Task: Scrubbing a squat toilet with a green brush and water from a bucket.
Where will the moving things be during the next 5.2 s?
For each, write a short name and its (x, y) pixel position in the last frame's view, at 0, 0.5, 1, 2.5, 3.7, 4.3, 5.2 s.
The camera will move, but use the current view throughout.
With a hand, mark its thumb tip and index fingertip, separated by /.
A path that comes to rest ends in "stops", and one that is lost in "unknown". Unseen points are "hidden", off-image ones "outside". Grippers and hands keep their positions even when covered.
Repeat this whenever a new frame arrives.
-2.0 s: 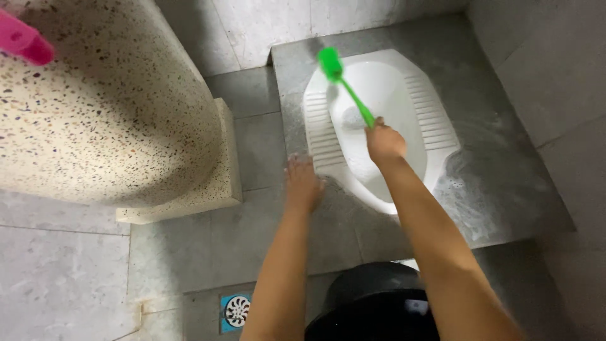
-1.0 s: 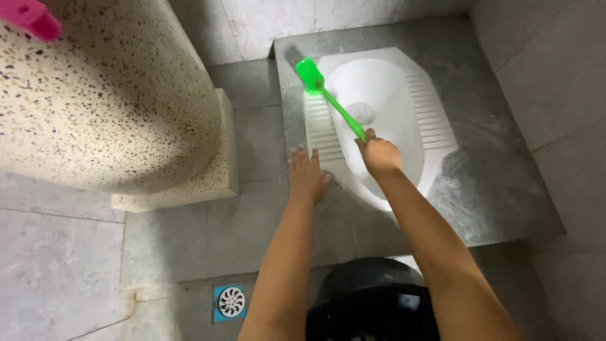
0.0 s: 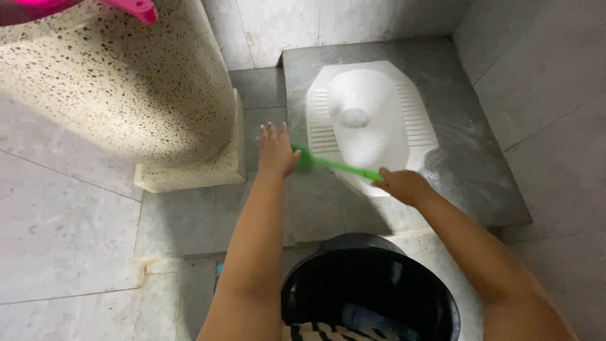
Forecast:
green toilet brush: (335, 166) (360, 164) (357, 192) (339, 136) (312, 65) (319, 66) (355, 165)
left hand: (299, 152)/(282, 123) (314, 151)/(293, 121) (319, 154)/(302, 123) (305, 155)/(289, 126) (303, 149)/(291, 129) (308, 144)/(297, 129) (343, 168)/(325, 134)
right hand: (373, 181)/(385, 178) (401, 194)/(417, 193) (405, 215)/(411, 200) (367, 166)/(384, 175) (327, 90)/(340, 88) (340, 100)/(348, 101) (374, 184)/(388, 183)

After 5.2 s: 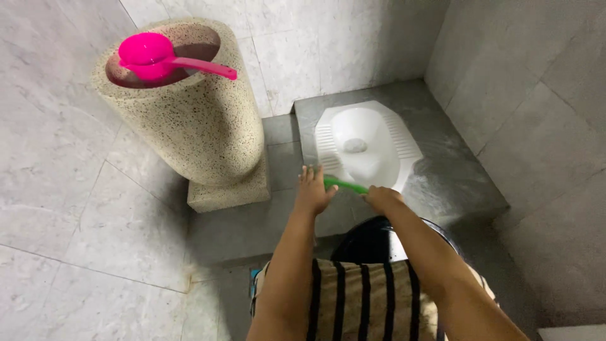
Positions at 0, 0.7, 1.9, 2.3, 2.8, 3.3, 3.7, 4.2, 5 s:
green toilet brush: (345, 185) (362, 192) (359, 185) (358, 187) (378, 178) (362, 187) (347, 188) (349, 182) (359, 182)
left hand: (336, 184)/(318, 163) (351, 212)/(334, 186) (365, 229)/(353, 229) (347, 207)/(342, 187) (345, 206)/(334, 177) (345, 204)/(327, 178) (345, 204)/(329, 176) (345, 206)/(330, 177) (366, 220)/(356, 214)
right hand: (362, 196)/(373, 195) (383, 205)/(388, 208) (380, 203)/(386, 205) (376, 202)/(383, 206) (383, 194)/(388, 201) (380, 197)/(383, 196) (370, 198)/(374, 204) (364, 199)/(371, 201) (370, 199)/(376, 199)

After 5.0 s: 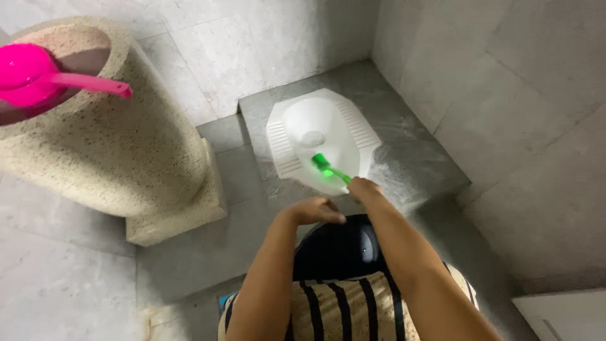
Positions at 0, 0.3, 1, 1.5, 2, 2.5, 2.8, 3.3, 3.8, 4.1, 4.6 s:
green toilet brush: (334, 171) (354, 163) (358, 159) (329, 175) (356, 161) (379, 151) (387, 148) (382, 156) (389, 160) stops
left hand: (341, 215)/(332, 207) (328, 232)/(341, 207) (322, 198)/(303, 167) (317, 197)/(297, 168) (323, 203)/(305, 175) (323, 200)/(305, 175) (332, 197)/(312, 171) (339, 195)/(323, 170) (342, 192)/(327, 169) (339, 192)/(324, 169) (337, 194)/(320, 173)
right hand: (347, 189)/(353, 188) (366, 183)/(368, 184) (367, 182)/(376, 185) (353, 190)/(359, 188) (372, 181)/(376, 179) (385, 173)/(396, 172) (396, 174)/(403, 177) (403, 183)/(407, 185) (407, 189)/(411, 192) (403, 188)/(407, 186) (398, 175)/(403, 182)

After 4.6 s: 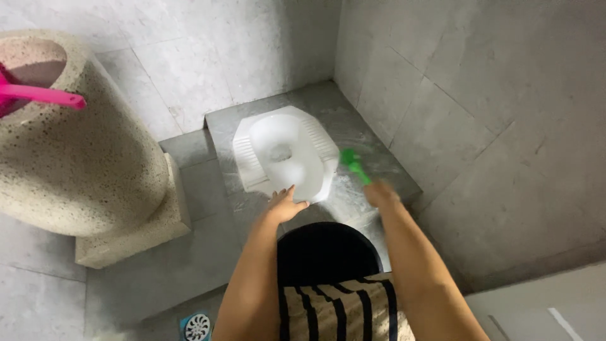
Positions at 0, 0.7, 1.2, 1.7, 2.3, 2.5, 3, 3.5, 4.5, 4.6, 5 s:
green toilet brush: (358, 170) (365, 167) (390, 169) (395, 171) (374, 170) (338, 174) (344, 170) (330, 177) (367, 169) (350, 169) (363, 169)
right hand: (365, 186)/(370, 192) (372, 193)/(376, 194) (372, 185)/(375, 191) (385, 195)/(393, 193) (368, 197)/(373, 200) (356, 199)/(359, 199) (363, 198)/(367, 200) (350, 198)/(359, 194) (374, 194)/(379, 189) (368, 193)/(371, 187) (376, 194)/(379, 193)

